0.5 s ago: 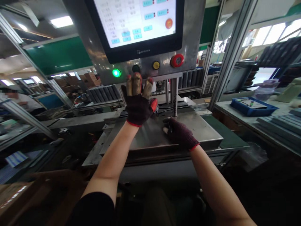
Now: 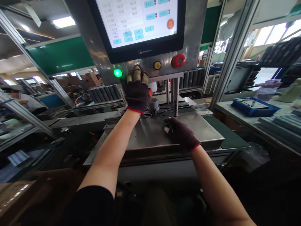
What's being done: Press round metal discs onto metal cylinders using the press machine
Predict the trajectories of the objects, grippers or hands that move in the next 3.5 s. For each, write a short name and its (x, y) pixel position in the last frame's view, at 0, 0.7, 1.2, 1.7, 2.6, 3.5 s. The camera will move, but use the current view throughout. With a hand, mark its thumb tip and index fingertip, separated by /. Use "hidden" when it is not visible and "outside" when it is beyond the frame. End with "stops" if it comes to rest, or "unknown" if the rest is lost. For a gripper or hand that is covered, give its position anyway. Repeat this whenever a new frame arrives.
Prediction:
left hand: (151, 91)/(147, 73) (164, 117)/(166, 116) (160, 124)/(161, 126) (163, 127)/(162, 126) stops

